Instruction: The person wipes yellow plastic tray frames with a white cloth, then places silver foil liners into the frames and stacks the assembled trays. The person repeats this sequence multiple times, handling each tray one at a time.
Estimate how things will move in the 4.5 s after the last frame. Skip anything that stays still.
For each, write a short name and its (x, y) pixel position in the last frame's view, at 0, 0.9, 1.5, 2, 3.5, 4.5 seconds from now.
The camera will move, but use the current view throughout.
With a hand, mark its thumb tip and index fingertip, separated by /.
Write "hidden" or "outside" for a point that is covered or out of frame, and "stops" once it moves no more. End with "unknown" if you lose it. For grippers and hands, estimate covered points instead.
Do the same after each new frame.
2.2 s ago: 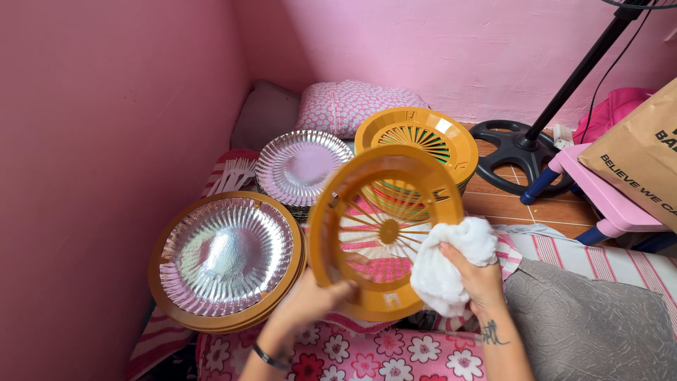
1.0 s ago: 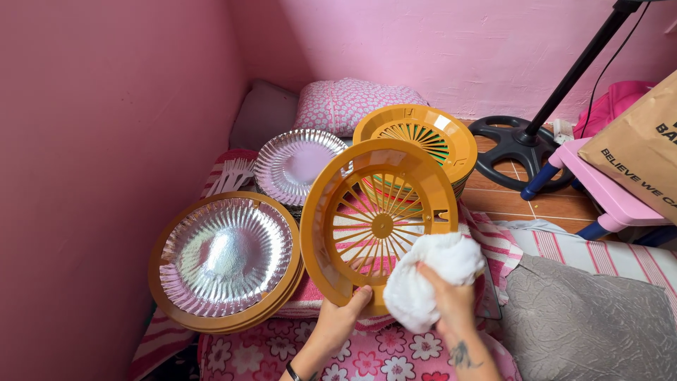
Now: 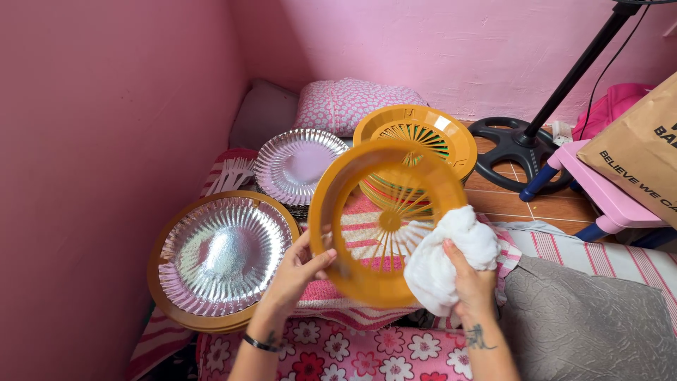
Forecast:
yellow plastic tray frame: (389, 221) (374, 217) (386, 245) (413, 282) (380, 239) (365, 226)
white cloth: (447, 259) (422, 267) (491, 244) (432, 229) (414, 274) (449, 255)
left hand: (332, 254)/(331, 230) (355, 274)/(356, 253) (352, 293)/(358, 282) (382, 325)/(390, 286) (346, 290)/(344, 269) (343, 286)/(344, 267)
right hand: (447, 245)/(458, 229) (412, 262)/(429, 245) (497, 224)/(521, 220) (400, 244)/(421, 233) (388, 307)/(384, 291) (426, 280)/(423, 278)

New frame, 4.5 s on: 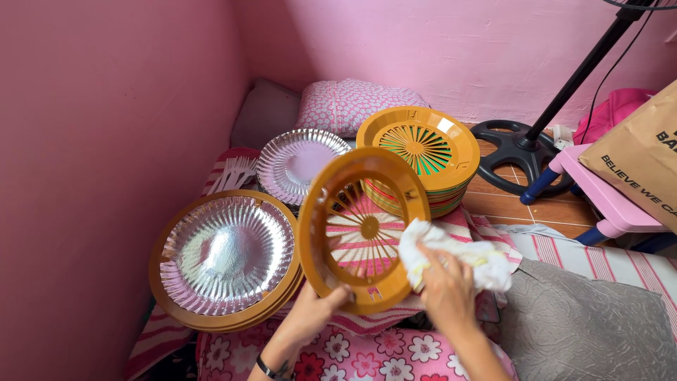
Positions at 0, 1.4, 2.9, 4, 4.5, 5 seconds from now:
yellow plastic tray frame: (368, 228) (414, 282) (403, 270) (350, 202) (396, 228) (425, 247)
white cloth: (453, 257) (460, 247) (487, 243) (418, 289) (435, 270) (438, 264)
left hand: (347, 288)/(347, 269) (359, 260)/(378, 249) (336, 241)/(355, 236) (273, 234)/(291, 219) (347, 270)/(355, 258) (389, 308)/(413, 303)
right hand: (429, 283)/(426, 280) (437, 246)/(444, 221) (473, 242)/(480, 241) (399, 300)/(400, 288) (456, 265)/(452, 252) (511, 265)/(488, 252)

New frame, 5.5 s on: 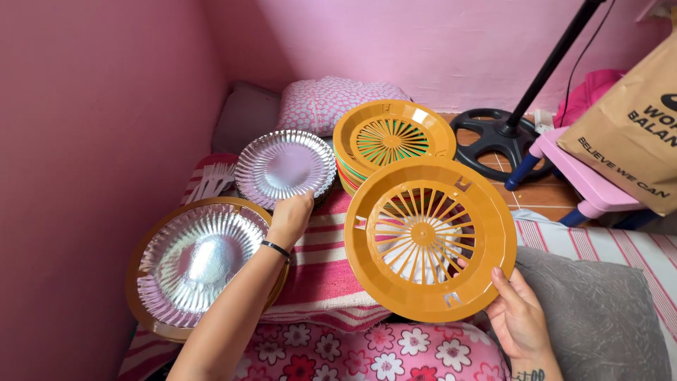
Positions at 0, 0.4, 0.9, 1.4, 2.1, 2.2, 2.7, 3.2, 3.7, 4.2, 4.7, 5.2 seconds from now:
yellow plastic tray frame: (424, 235) (424, 236) (418, 245) (417, 249) (415, 235) (420, 241) (408, 250) (414, 249) (425, 248) (415, 269) (402, 287) (394, 294)
silver foil liner: (286, 168) (289, 168) (289, 167) (286, 162) (349, 124) (414, 178) (422, 255) (413, 252) (422, 253) (407, 275) (397, 292) (392, 300)
left hand: (303, 205)/(304, 202) (300, 199)/(302, 200) (301, 195)/(294, 182) (293, 196)/(301, 188) (316, 192)/(325, 180) (366, 250)/(382, 232) (364, 256)/(333, 210) (354, 248)/(339, 237) (358, 262)/(347, 248) (357, 252)/(349, 225) (367, 225)/(370, 230) (361, 234)/(361, 247)
right hand: (498, 271)/(482, 252) (497, 272)/(480, 253) (494, 272)/(478, 255) (491, 276)/(477, 260) (483, 274)/(472, 248) (498, 265)/(462, 242) (480, 276)/(466, 268) (466, 274)/(468, 269) (466, 262)/(492, 258) (467, 251)/(475, 241) (444, 262)/(451, 254) (438, 272)/(450, 270)

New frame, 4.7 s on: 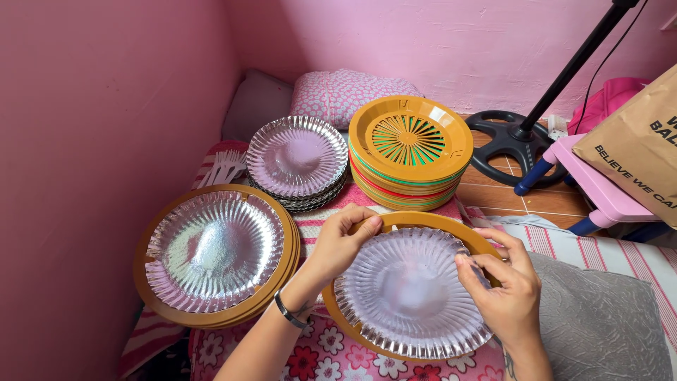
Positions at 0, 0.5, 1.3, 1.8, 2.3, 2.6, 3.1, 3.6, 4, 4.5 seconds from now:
yellow plastic tray frame: (415, 286) (405, 293) (426, 266) (404, 283) (397, 300) (407, 310) (389, 296) (401, 308) (404, 313) (404, 313)
silver foil liner: (414, 291) (406, 298) (426, 271) (404, 289) (395, 303) (401, 314) (385, 300) (401, 313) stops
left hand: (381, 221)/(384, 227) (374, 230)/(373, 244) (367, 271)/(365, 243) (409, 244)/(409, 240) (408, 241)/(399, 246) (401, 240)/(399, 245) (402, 250)/(393, 246) (401, 263)/(404, 243) (409, 263)/(420, 242) (405, 258)/(412, 236)
right hand: (459, 263)/(466, 256) (451, 273)/(463, 272) (485, 246)/(485, 246) (430, 261)/(429, 248) (411, 262)/(415, 254) (408, 265)/(412, 260) (404, 267)/(414, 264) (415, 257)/(420, 238) (427, 260)/(433, 242) (425, 258)/(430, 232)

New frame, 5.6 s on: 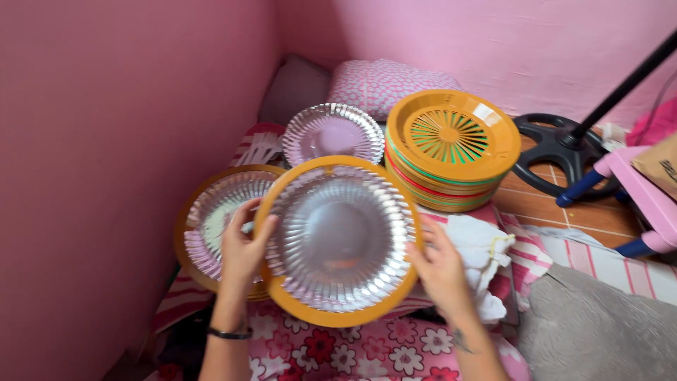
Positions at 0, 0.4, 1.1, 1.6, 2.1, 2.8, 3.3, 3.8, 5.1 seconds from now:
yellow plastic tray frame: (338, 241) (258, 234) stops
white cloth: (476, 259) (476, 259) (476, 259) (448, 254) (449, 256) (456, 238) (445, 264) (488, 260) (452, 260)
silver foil liner: (338, 238) (259, 233) stops
yellow plastic tray frame: (449, 134) (449, 134) (449, 134) (446, 137) (439, 127) (433, 183) (426, 188) (428, 196) (418, 207)
left hand: (275, 217)/(262, 197) (200, 230)/(180, 217) (223, 231)/(179, 213) (428, 161)/(387, 150) (411, 148)/(386, 130) (418, 248)/(414, 224) (407, 241)/(411, 226) (407, 254)/(410, 232) (390, 269)/(390, 248)
right hand: (409, 248)/(418, 217) (318, 224)/(330, 201) (335, 219)/(353, 195) (411, 282)/(436, 244) (424, 275)/(443, 249) (449, 256)/(465, 243) (436, 267)/(458, 264) (503, 244)/(497, 241) (440, 260)/(482, 238)

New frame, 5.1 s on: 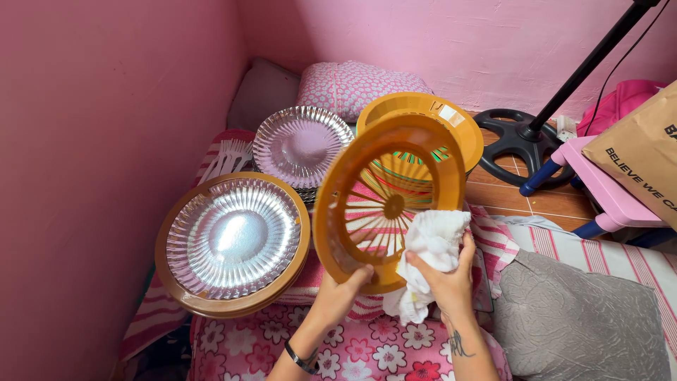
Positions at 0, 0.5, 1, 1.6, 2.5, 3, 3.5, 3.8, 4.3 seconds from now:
white cloth: (428, 254) (427, 258) (466, 252) (444, 251) (428, 275) (439, 261) (441, 263) (465, 258) (425, 270)
yellow plastic tray frame: (394, 205) (389, 206) (402, 206) (402, 215) (378, 204) (394, 211) (403, 217) (402, 235) (381, 200)
left hand: (368, 268)/(368, 248) (369, 266)/(371, 259) (381, 273)/(381, 256) (380, 280)/(378, 251) (383, 271)/(387, 261) (384, 276)/(381, 253) (381, 277)/(384, 259) (362, 291)/(371, 272) (385, 270)/(384, 254)
right hand: (416, 255)/(454, 231) (420, 251)/(441, 242) (471, 233)/(477, 230) (438, 237)/(460, 230) (425, 260)/(433, 249) (428, 253)/(452, 242) (433, 261)/(453, 249) (452, 247)/(465, 237) (417, 259)/(429, 246)

